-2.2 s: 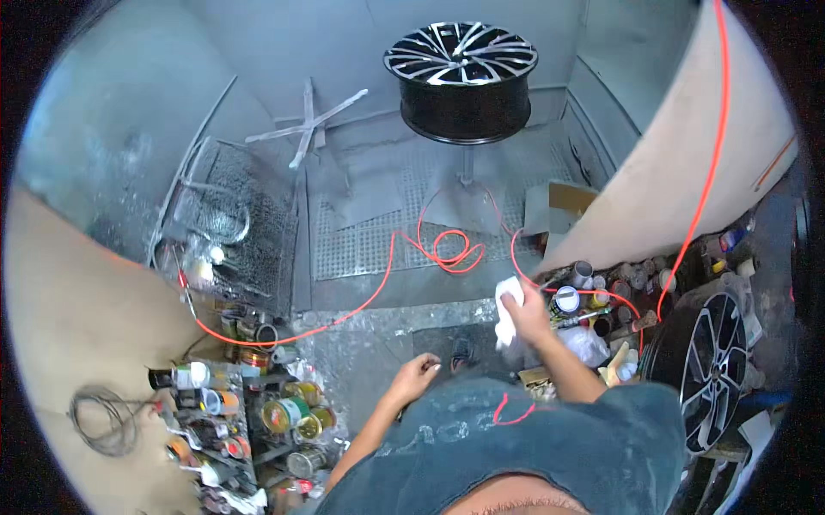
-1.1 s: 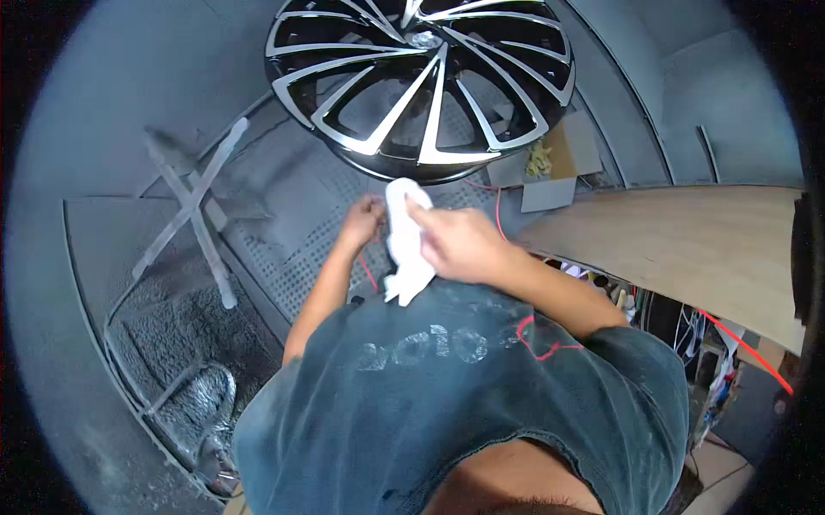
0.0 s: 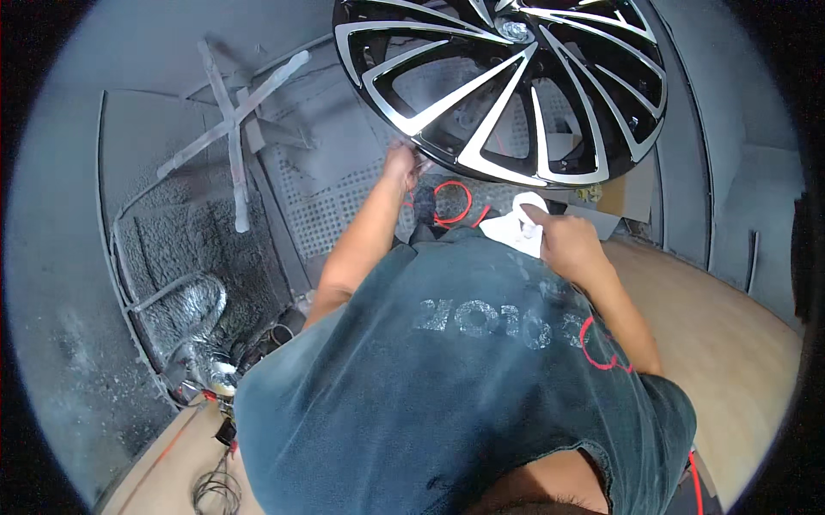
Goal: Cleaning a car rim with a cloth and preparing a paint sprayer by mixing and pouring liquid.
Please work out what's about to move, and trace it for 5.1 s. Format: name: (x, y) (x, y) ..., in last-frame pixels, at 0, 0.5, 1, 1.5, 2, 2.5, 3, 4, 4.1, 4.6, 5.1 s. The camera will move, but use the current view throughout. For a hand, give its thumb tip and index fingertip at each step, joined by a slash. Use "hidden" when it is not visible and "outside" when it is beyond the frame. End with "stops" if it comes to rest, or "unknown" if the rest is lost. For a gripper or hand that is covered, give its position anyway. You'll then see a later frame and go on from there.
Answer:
white cloth: (517, 225) (598, 231) (615, 221) (639, 215) (612, 238) (620, 173) (560, 107) (585, 136) (551, 125) (514, 72) (533, 44)
black and silver car rim: (505, 62) (506, 64) (503, 62) (504, 53) (510, 52) (508, 52) (507, 50) (506, 52) (507, 52) (507, 49) (507, 44)
left hand: (413, 145)/(416, 134) (420, 154)/(423, 145) (430, 160)/(439, 154) (431, 161)/(440, 160) (427, 158)/(437, 158) (431, 157)/(441, 157) (433, 161)/(444, 157) (437, 162)/(446, 155) stops
right hand: (544, 236)/(534, 207) (619, 243)/(632, 206) (630, 240)/(647, 198) (653, 234)/(671, 196) (630, 245)/(623, 224) (625, 220)/(618, 179) (565, 85)/(548, 58) (611, 146)/(588, 128) (573, 153)/(552, 133) (516, 119)/(510, 91) (538, 75)/(530, 54)

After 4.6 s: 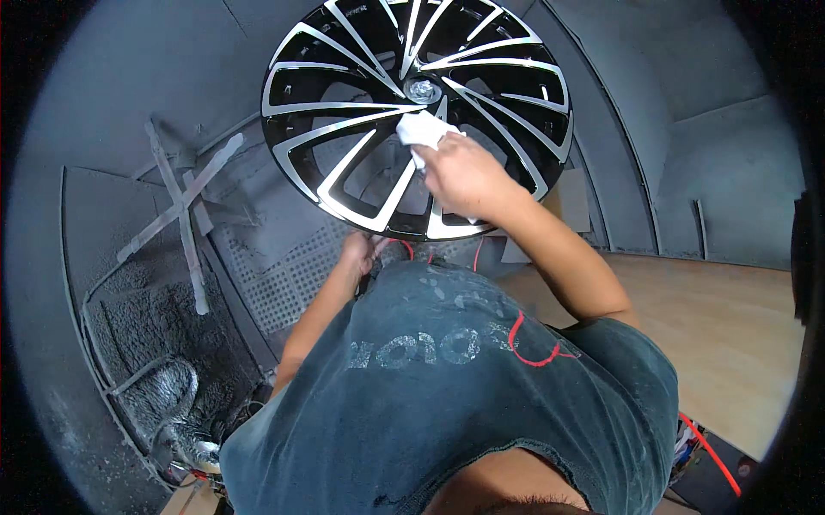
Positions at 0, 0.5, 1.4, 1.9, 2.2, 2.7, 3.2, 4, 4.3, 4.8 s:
white cloth: (424, 131) (441, 99) (467, 118) (456, 116) (513, 196) (564, 173) (544, 230) (579, 197) (530, 178) (529, 184)
left hand: (368, 226)/(374, 216) (370, 228)/(373, 215) (361, 220)/(368, 212) (355, 213)/(364, 210) (347, 212)/(357, 209) (334, 206)/(344, 208) (330, 207)/(335, 213) (308, 191)/(321, 190) (313, 189)/(324, 184) (355, 224)/(366, 224)
right hand: (431, 175)/(423, 150) (448, 128)/(440, 109) (460, 107)/(456, 94) (460, 109)/(457, 101) (497, 229)/(487, 208) (569, 212)/(562, 189) (554, 259)/(537, 236) (594, 217)/(581, 197) (547, 215)/(527, 193) (545, 225)/(525, 199)

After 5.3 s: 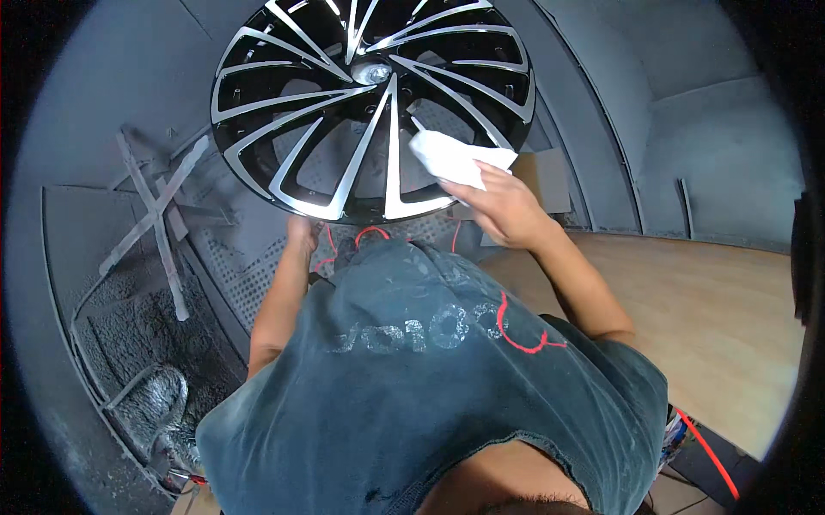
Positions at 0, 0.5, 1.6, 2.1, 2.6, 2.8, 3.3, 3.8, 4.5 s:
white cloth: (458, 158) (466, 136) (424, 92) (522, 136) (453, 132) (439, 114) (460, 177) (496, 142) (456, 158)
left hand: (305, 200)/(311, 199) (287, 188)/(295, 188) (312, 203)/(322, 205) (300, 198)/(314, 201) (291, 187)/(302, 188) (287, 182)/(298, 182) (255, 151)/(269, 130) (310, 213)/(324, 205) (290, 195)/(307, 198)
right hand: (480, 209)/(447, 182) (475, 189)/(452, 156) (433, 120)/(417, 102) (558, 131)/(535, 116) (416, 96)/(417, 91) (427, 146)/(422, 133) (479, 227)/(456, 202) (503, 181)/(483, 154) (471, 173)/(447, 157)

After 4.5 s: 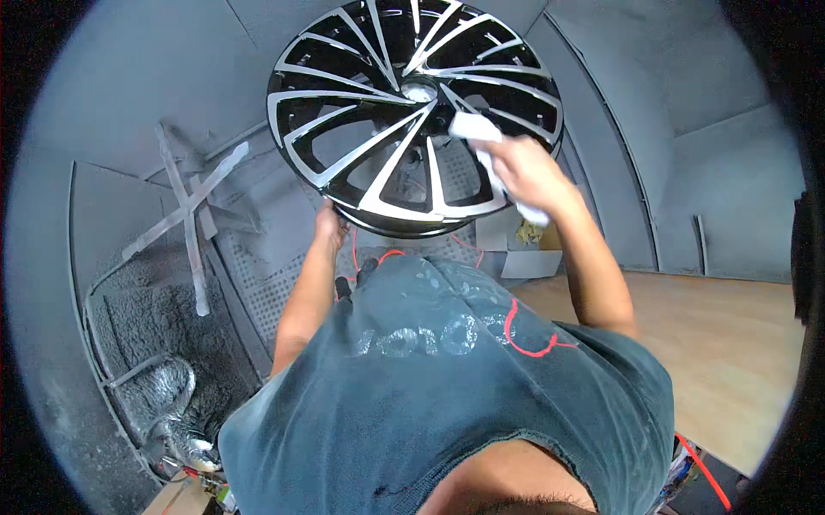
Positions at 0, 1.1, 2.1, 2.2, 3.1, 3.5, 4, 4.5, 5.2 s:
white cloth: (487, 148) (516, 193) (453, 129) (457, 174) (511, 122) (509, 98) (506, 98) (552, 133) (544, 162)
black and silver car rim: (416, 111) (424, 106) (435, 99) (434, 99) (421, 107) (412, 102) stops
left hand: (327, 195)/(342, 199) (333, 191)/(344, 190) (343, 189)/(352, 187) (344, 193)/(353, 192) (320, 177)/(327, 174) (333, 181)/(338, 180) (334, 180)/(339, 182) (325, 176)/(330, 179) (396, 227)/(398, 228)
right hand: (501, 161)/(480, 148) (515, 164)/(509, 153) (474, 133)/(455, 121) (477, 186)/(453, 175) (516, 78)/(506, 71) (511, 72)/(508, 69) (514, 82)/(506, 80) (578, 159)/(577, 145) (552, 193)/(553, 186)

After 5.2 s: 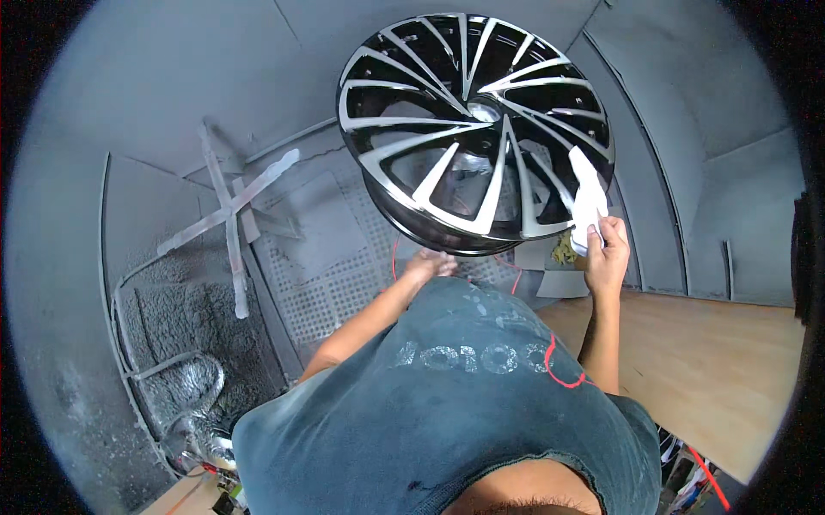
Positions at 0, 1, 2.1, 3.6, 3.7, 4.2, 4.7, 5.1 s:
white cloth: (588, 200) (445, 177) (492, 337) hidden hidden hidden hidden hidden
black and silver car rim: (476, 130) (461, 134) (472, 164) (472, 164) (472, 164) (467, 150) (476, 146) (481, 139)
left hand: (438, 247)/(440, 248) (417, 239)/(424, 234) (374, 257)/(378, 254) (372, 268)/(370, 267) (349, 233)/(348, 234) (341, 144)/(344, 145) (344, 136)/(344, 140) (327, 146)/(326, 150)
right hand: (594, 229)/(595, 222) (475, 181)/(450, 170) (496, 340)/(489, 334) (541, 388)/(542, 383) (520, 383)/(520, 380) (505, 370)/(505, 370) (495, 374)/(497, 373) (520, 366)/(517, 366)

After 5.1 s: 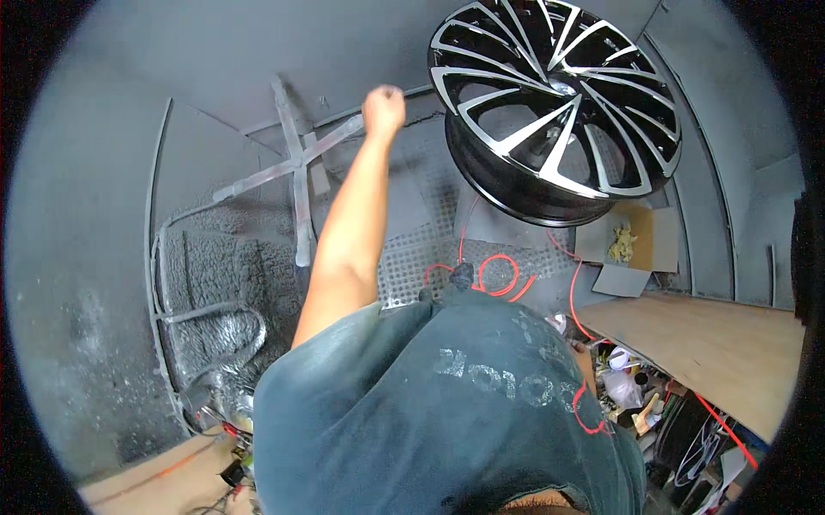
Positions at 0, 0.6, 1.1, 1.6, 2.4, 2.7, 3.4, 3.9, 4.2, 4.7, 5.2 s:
black and silver car rim: (554, 106) (554, 106) (554, 106) (554, 106) (554, 106) (554, 106) (554, 106) (554, 106) (554, 106) (562, 112) (585, 104)
paint spray gun with metal cup: (214, 410) (214, 410) (214, 410) (213, 392) (357, 314) (535, 334) (633, 275) (659, 89) (631, 55) (720, 139) (725, 175)
left hand: (410, 95)/(407, 100) (404, 388)/(406, 379) (338, 389)/(340, 392) (247, 426)/(245, 426) (401, 386)/(385, 371) (465, 373)/(470, 370) (511, 259)/(507, 259) (424, 80)/(426, 89) (491, 43)/(491, 38) (518, 47)/(503, 45) (577, 120)/(556, 112)
right hand: (566, 351)/(563, 352) (601, 377)/(603, 380) (548, 317)/(546, 318) (474, 351)/(475, 345) (352, 336)/(357, 303) (515, 352)/(517, 329) (603, 316)/(597, 284) (651, 120)/(648, 120) (631, 87)/(629, 97) (707, 159)/(706, 154) (704, 213)/(700, 216)

